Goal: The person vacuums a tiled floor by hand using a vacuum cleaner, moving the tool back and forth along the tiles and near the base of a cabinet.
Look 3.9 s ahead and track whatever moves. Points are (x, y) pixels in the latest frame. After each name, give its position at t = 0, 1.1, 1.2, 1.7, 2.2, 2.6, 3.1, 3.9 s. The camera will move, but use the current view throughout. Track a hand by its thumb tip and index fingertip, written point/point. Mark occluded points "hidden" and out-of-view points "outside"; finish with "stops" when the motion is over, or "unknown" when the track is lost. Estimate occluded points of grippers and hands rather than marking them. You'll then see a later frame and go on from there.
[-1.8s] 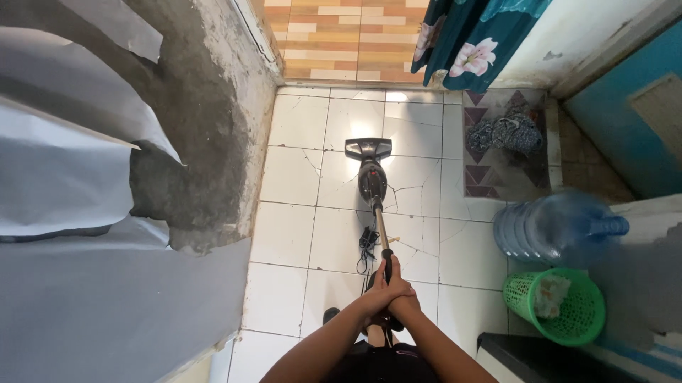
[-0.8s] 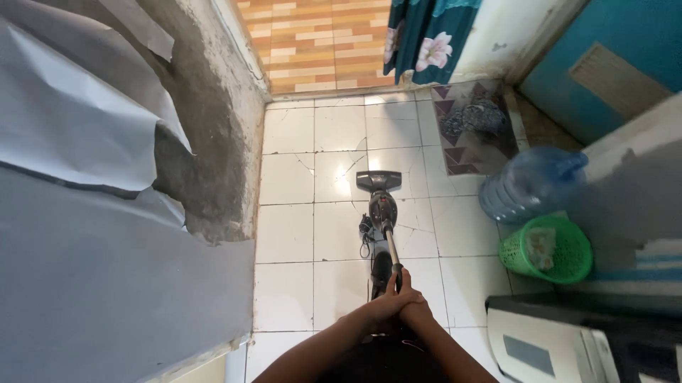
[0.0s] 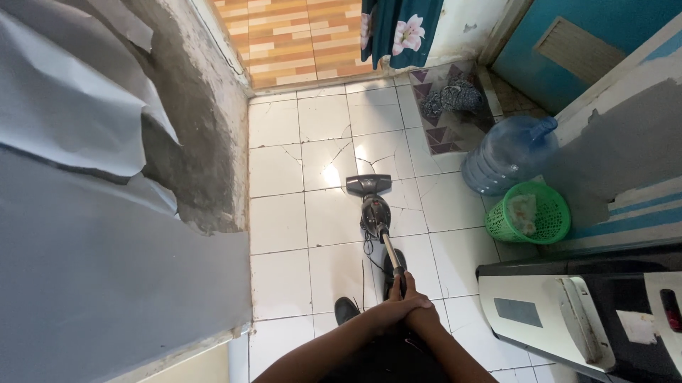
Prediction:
black stick vacuum cleaner: (375, 215) (380, 148) (382, 143) (383, 167) (392, 227) (403, 244) (417, 213) (426, 153)
left hand: (428, 302)/(392, 279) (433, 220)/(393, 216) (435, 216)/(393, 210) (447, 241)/(403, 226) (453, 330)/(408, 299) (462, 361)/(418, 318) (483, 316)/(439, 296) (487, 239)/(439, 224)
right hand: (393, 296)/(409, 274) (401, 236)/(408, 212) (402, 232)/(409, 207) (407, 242)/(412, 221) (416, 311)/(425, 293) (416, 306)/(426, 292) (433, 301)/(444, 283) (444, 243)/(452, 220)

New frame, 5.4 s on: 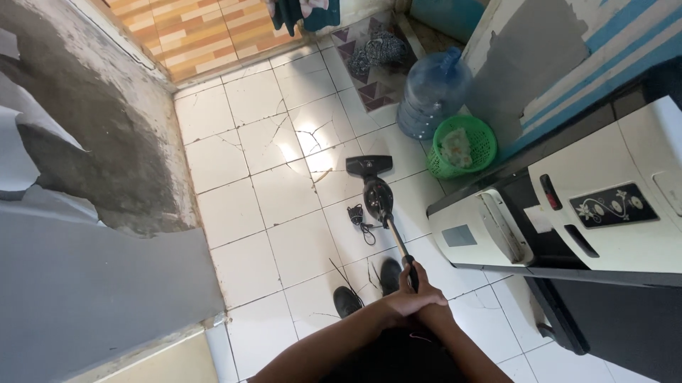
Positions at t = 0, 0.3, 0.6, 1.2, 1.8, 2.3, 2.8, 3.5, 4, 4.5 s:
black stick vacuum cleaner: (377, 199) (379, 182) (377, 167) (405, 175) (404, 240) (407, 228) (413, 191) (416, 187) (410, 246) (407, 256)
left hand: (443, 301)/(401, 268) (435, 276)/(399, 252) (438, 249)/(407, 236) (476, 262)/(473, 262) (472, 350)/(442, 321) (471, 339)/(425, 302) (475, 285)/(426, 262) (480, 278)/(430, 260) (468, 351)/(437, 322) (466, 364)/(427, 327)
right hand: (405, 295)/(399, 274) (399, 277)/(413, 246) (407, 260)/(412, 225) (435, 268)/(439, 233) (432, 341)/(443, 303) (429, 328)/(440, 292) (431, 284)/(440, 251) (436, 282)/(442, 247) (425, 336)/(436, 299) (422, 344)/(433, 307)

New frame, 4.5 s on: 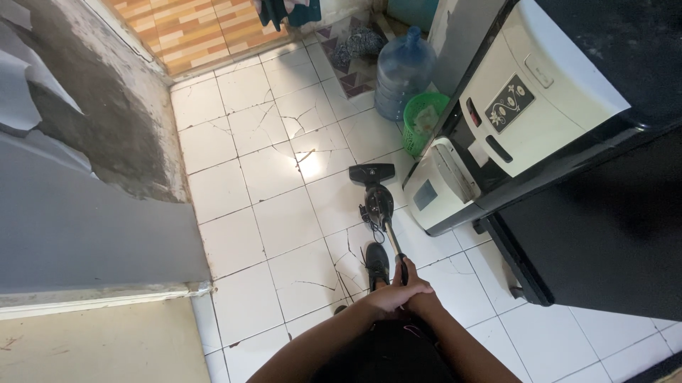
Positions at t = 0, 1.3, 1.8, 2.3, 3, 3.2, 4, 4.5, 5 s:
black stick vacuum cleaner: (378, 204) (374, 142) (377, 175) (361, 210) (342, 181) (336, 165) (325, 147) (325, 182) (321, 192)
left hand: (428, 288)/(398, 268) (427, 202)/(401, 207) (432, 242)/(416, 241) (428, 283)/(407, 282) (403, 245)/(367, 240) (393, 224)/(362, 226) (378, 190)/(349, 195) (382, 235)/(377, 252) (379, 248)/(361, 258)
right hand: (394, 287)/(406, 255) (401, 226)/(402, 193) (402, 263)/(405, 225) (397, 299)/(394, 257) (377, 269)/(376, 232) (372, 251)/(371, 214) (362, 223)/(357, 190) (359, 259)/(360, 223) (356, 270)/(357, 234)

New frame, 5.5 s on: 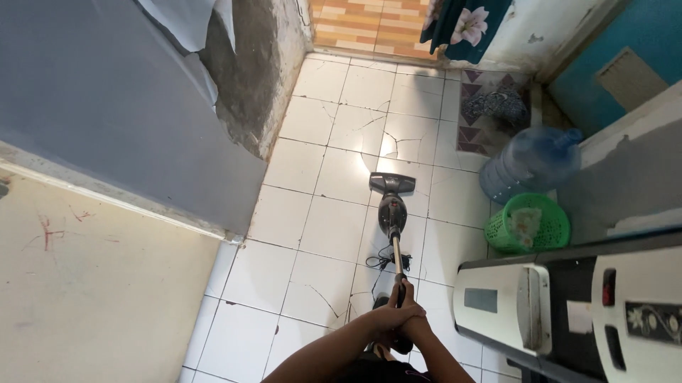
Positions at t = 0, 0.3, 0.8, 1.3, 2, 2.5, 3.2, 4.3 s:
black stick vacuum cleaner: (392, 215) (393, 196) (392, 203) (375, 250) (365, 250) (358, 208) (361, 207) (330, 269)
left hand: (423, 312)/(390, 289) (427, 288)/(396, 268) (427, 285)/(395, 264) (413, 354)/(376, 319) (407, 363)/(373, 325) (398, 301)/(366, 280) (408, 291)/(376, 269) (369, 378)/(337, 343)
right hand: (386, 317)/(407, 279) (393, 299)/(410, 264) (392, 299)/(406, 264) (373, 342)/(389, 305) (367, 341)/(380, 310) (368, 301)/(376, 273) (370, 300)/(384, 259) (336, 344)/(345, 322)

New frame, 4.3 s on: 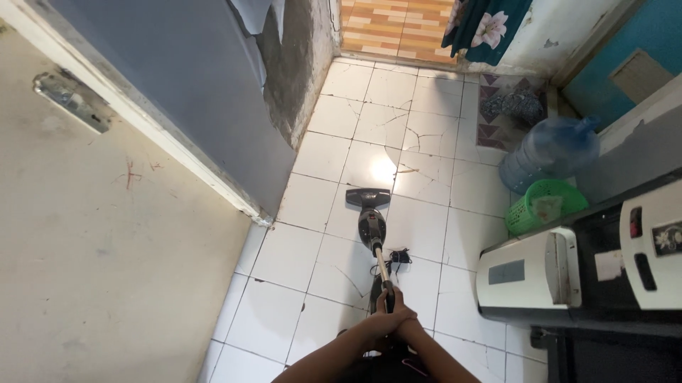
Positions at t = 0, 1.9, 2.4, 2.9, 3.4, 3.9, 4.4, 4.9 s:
black stick vacuum cleaner: (372, 229) (358, 234) (352, 244) (338, 208) (331, 178) (328, 202) (314, 240) (307, 234)
left hand: (413, 313)/(379, 294) (399, 307)/(367, 291) (396, 320)/(364, 302) (376, 274)/(351, 271) (365, 236)/(344, 240) (358, 259)/(337, 258) (332, 312)/(321, 310) (315, 312)/(300, 294)
right hand: (376, 299)/(382, 282) (384, 276)/(372, 289) (388, 344)/(371, 324) (347, 292)/(355, 264) (345, 264)/(354, 234) (337, 283)/(339, 254) (312, 319)/(321, 290) (301, 320)/(312, 293)

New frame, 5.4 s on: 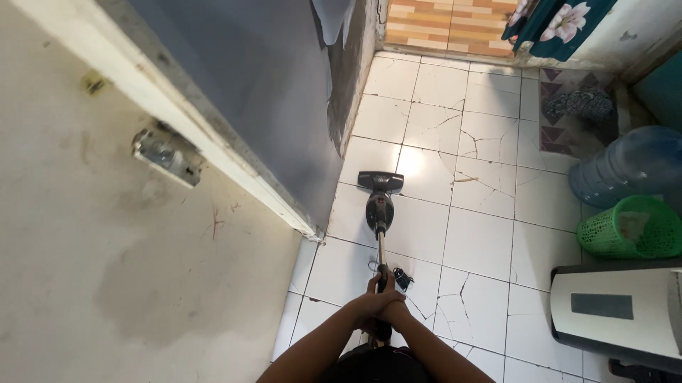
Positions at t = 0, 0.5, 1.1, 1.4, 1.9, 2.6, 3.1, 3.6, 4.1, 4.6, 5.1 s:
black stick vacuum cleaner: (379, 213) (374, 178) (374, 210) (368, 241) (363, 236) (378, 183) (375, 168) (376, 208) (379, 278) (391, 291) (401, 240)
left hand: (402, 297)/(375, 278) (396, 258)/(371, 247) (398, 272)/(370, 258) (398, 287)/(378, 267) (411, 277)/(405, 274) (421, 211)/(420, 215) (409, 218)/(406, 220) (408, 268)/(410, 274) (411, 343)/(408, 343) (425, 374)/(418, 369) (441, 302)/(439, 311)
right hand: (371, 309)/(376, 284) (371, 280)/(375, 260) (371, 296)/(376, 274) (376, 317)/(378, 292) (401, 306)/(411, 288) (389, 243)/(387, 217) (389, 252)/(380, 224) (383, 295)/(380, 261) (371, 346)/(388, 307) (383, 369)/(392, 327) (397, 316)/(402, 280)

